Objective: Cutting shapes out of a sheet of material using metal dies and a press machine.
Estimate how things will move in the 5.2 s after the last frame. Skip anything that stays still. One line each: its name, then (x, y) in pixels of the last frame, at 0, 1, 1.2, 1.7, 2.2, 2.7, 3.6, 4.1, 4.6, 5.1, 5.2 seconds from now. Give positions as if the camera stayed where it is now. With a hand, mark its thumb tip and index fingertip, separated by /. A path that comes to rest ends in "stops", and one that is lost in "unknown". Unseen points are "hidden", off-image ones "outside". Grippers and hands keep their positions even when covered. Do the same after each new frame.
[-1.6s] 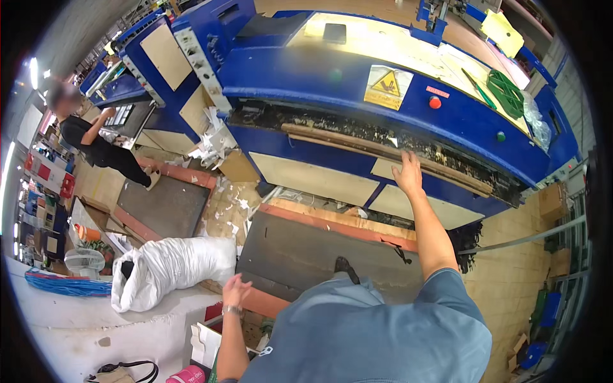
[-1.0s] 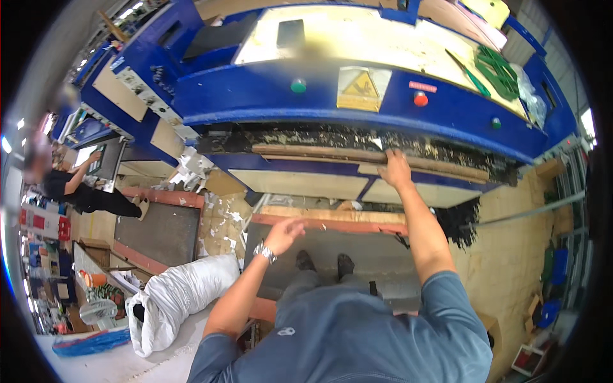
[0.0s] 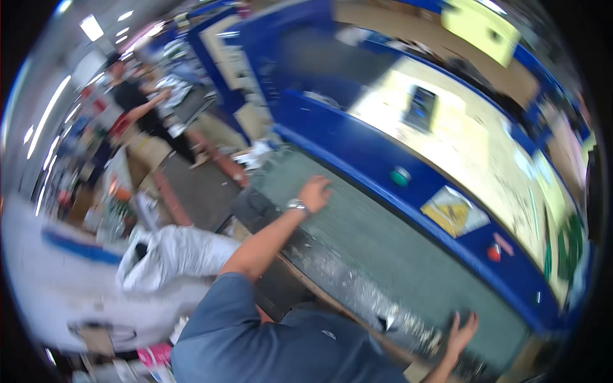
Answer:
large black leather sheet: hidden hidden hidden hidden (397, 227) (409, 233) (417, 270) (433, 281) (464, 301) (456, 297) (457, 298)
left hand: (328, 192)/(329, 181) (355, 166)/(347, 153) (355, 168)/(350, 156) (354, 172)/(353, 160) (305, 188)/(312, 176) (343, 199)/(342, 184) (285, 249)/(303, 240) (343, 292)/(350, 269) (353, 287)/(365, 272) (334, 278)/(342, 267) (338, 279)/(344, 271)
right hand: (459, 315)/(473, 312) (483, 245)/(492, 243) (494, 259)/(502, 260) (506, 285)/(511, 289) (513, 295)/(516, 298) (513, 285)/(516, 287) (494, 336)/(494, 339) (504, 295)/(511, 299) (514, 338)/(510, 341) (510, 329)/(508, 336) (509, 333)/(508, 338)

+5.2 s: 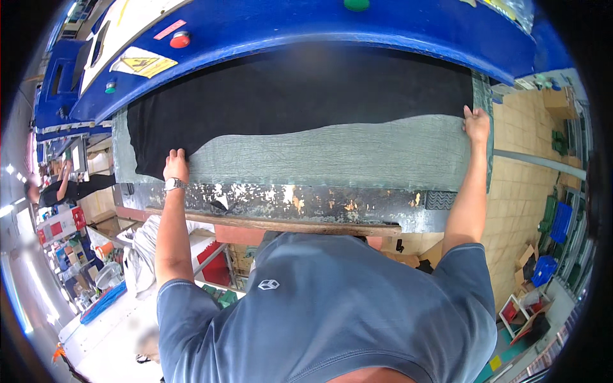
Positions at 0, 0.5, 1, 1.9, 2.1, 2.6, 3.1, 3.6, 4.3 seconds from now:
large black leather sheet: (302, 93) (281, 112) (249, 114) (245, 131) (228, 133) (225, 125) (220, 119) (221, 117) (213, 116)
left hand: (185, 163)/(182, 155) (189, 185)/(189, 175) (139, 137)/(134, 138) (154, 91)/(146, 82) (140, 98)/(135, 95) (137, 107)/(132, 113) (129, 107)/(128, 108) (143, 152)/(141, 155) (137, 143)/(137, 145)
right hand: (463, 105)/(467, 112) (475, 143)/(480, 154) (368, 100)/(383, 82) (179, 116)/(179, 92) (176, 118)/(176, 95) unknown

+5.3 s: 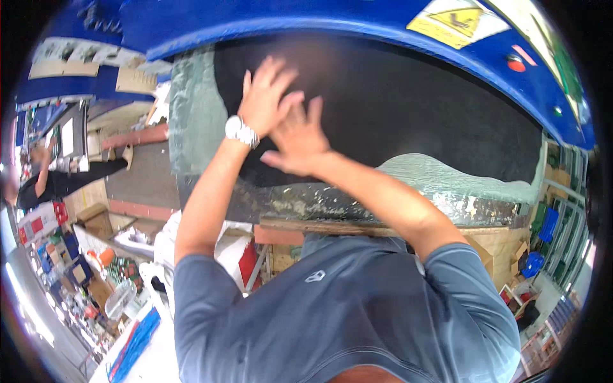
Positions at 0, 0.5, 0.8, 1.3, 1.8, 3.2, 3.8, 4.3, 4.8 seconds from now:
large black leather sheet: (378, 110) (397, 95) stops
left hand: (299, 99)/(293, 73) (230, 120)/(222, 100) (228, 145)/(213, 131) (307, 203)/(293, 192) (352, 143)/(345, 123) (249, 135)/(253, 113) (260, 164)/(248, 137) (260, 164)/(247, 136) (283, 176)/(273, 147)
right hand: (269, 153)/(268, 114) (433, 154)/(436, 139) unknown

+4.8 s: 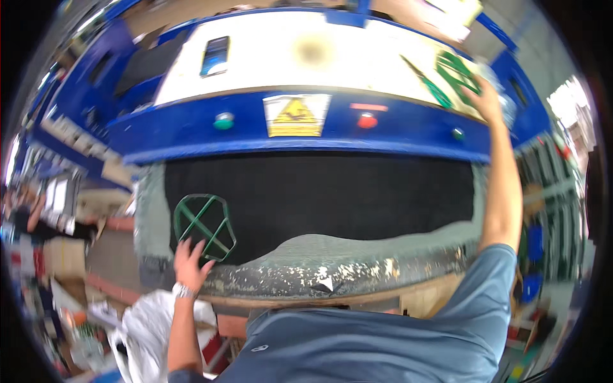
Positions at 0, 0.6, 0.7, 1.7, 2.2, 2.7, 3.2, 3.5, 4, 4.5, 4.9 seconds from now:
sliding press table with green mat: (316, 247) (316, 247) (316, 247) (316, 247) (316, 247) (310, 238) (290, 194) (294, 191) (298, 188) (279, 213) (307, 254)
green metal cutting die: (204, 227) (203, 227) (204, 228) (191, 237) (185, 243) (146, 249) (146, 249) (146, 249) (146, 249) (146, 249) (160, 247)
green metal cutting die: (459, 77) (469, 58) (457, 67) (266, 210) (274, 207) (264, 217) stops
left hand: (211, 264)/(201, 242) (229, 254)/(207, 236) (227, 252)/(207, 234) (233, 252)/(211, 235) (237, 251)/(215, 234) (243, 281)/(236, 266) (252, 244)/(250, 234) (251, 234)/(249, 224) (245, 225)/(247, 217) (239, 252)/(238, 244) (204, 259)/(207, 253)

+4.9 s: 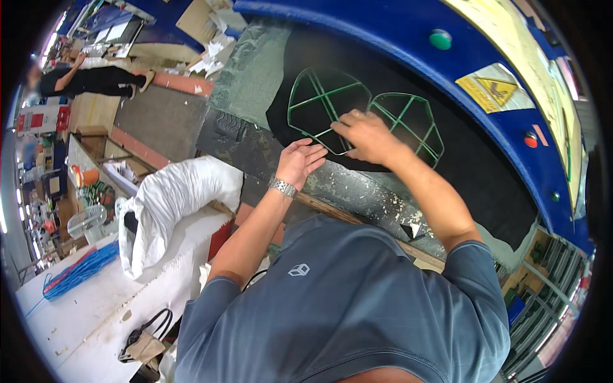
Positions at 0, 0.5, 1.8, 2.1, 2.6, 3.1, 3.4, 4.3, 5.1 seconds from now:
green metal cutting die: (328, 108) (335, 92) (328, 111) stops
green metal cutting die: (407, 129) (407, 129) (407, 129) (407, 129) (407, 129) (422, 138) (432, 137) (442, 118) (438, 111)
black leather cut piece: hidden (339, 128) (311, 194) (388, 201) (459, 203) stops
left hand: (310, 144)/(312, 138) (332, 126)/(323, 122) (285, 176)/(304, 151) (354, 199)/(373, 177) (433, 207)/(431, 207) (361, 172)/(359, 167) (352, 151)/(350, 147) (373, 171)/(356, 163) (402, 128)/(376, 127)
right hand: (354, 152)/(338, 123) (375, 121)/(359, 85) (335, 162)/(321, 132) (401, 209)/(413, 197) (482, 180)/(494, 175) (384, 169)/(389, 146) (395, 165)/(398, 153) (403, 138)/(408, 130) (412, 133)/(414, 122)

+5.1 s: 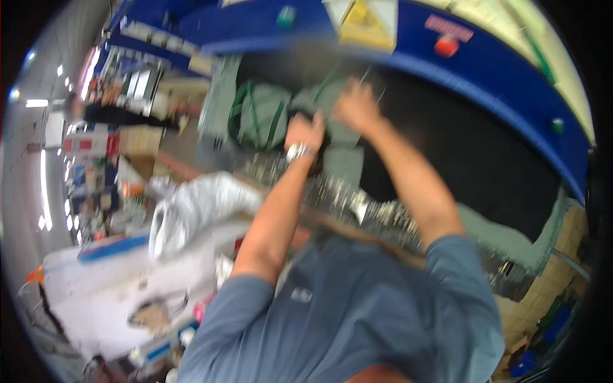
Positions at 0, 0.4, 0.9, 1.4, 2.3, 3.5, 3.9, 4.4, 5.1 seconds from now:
black leather cut piece: (308, 139) (309, 144) (299, 146) (306, 153) (295, 194) (215, 227) (288, 192) (396, 192) (391, 168)
left hand: (325, 115)/(308, 122) (307, 136)/(298, 141) (283, 139)/(271, 135) (293, 150)/(291, 140) (283, 190)/(294, 178) (203, 224)/(209, 206) (283, 202)/(294, 181) (378, 208)/(380, 205) (368, 186)/(362, 201)
right hand: (339, 118)/(343, 108) (332, 125)/(334, 114) (329, 121)/(334, 110) (306, 106)/(302, 100) (284, 166)/(284, 168) (266, 174)/(269, 159) (294, 194)/(296, 186) (424, 182)/(426, 174) (409, 135)/(417, 130)

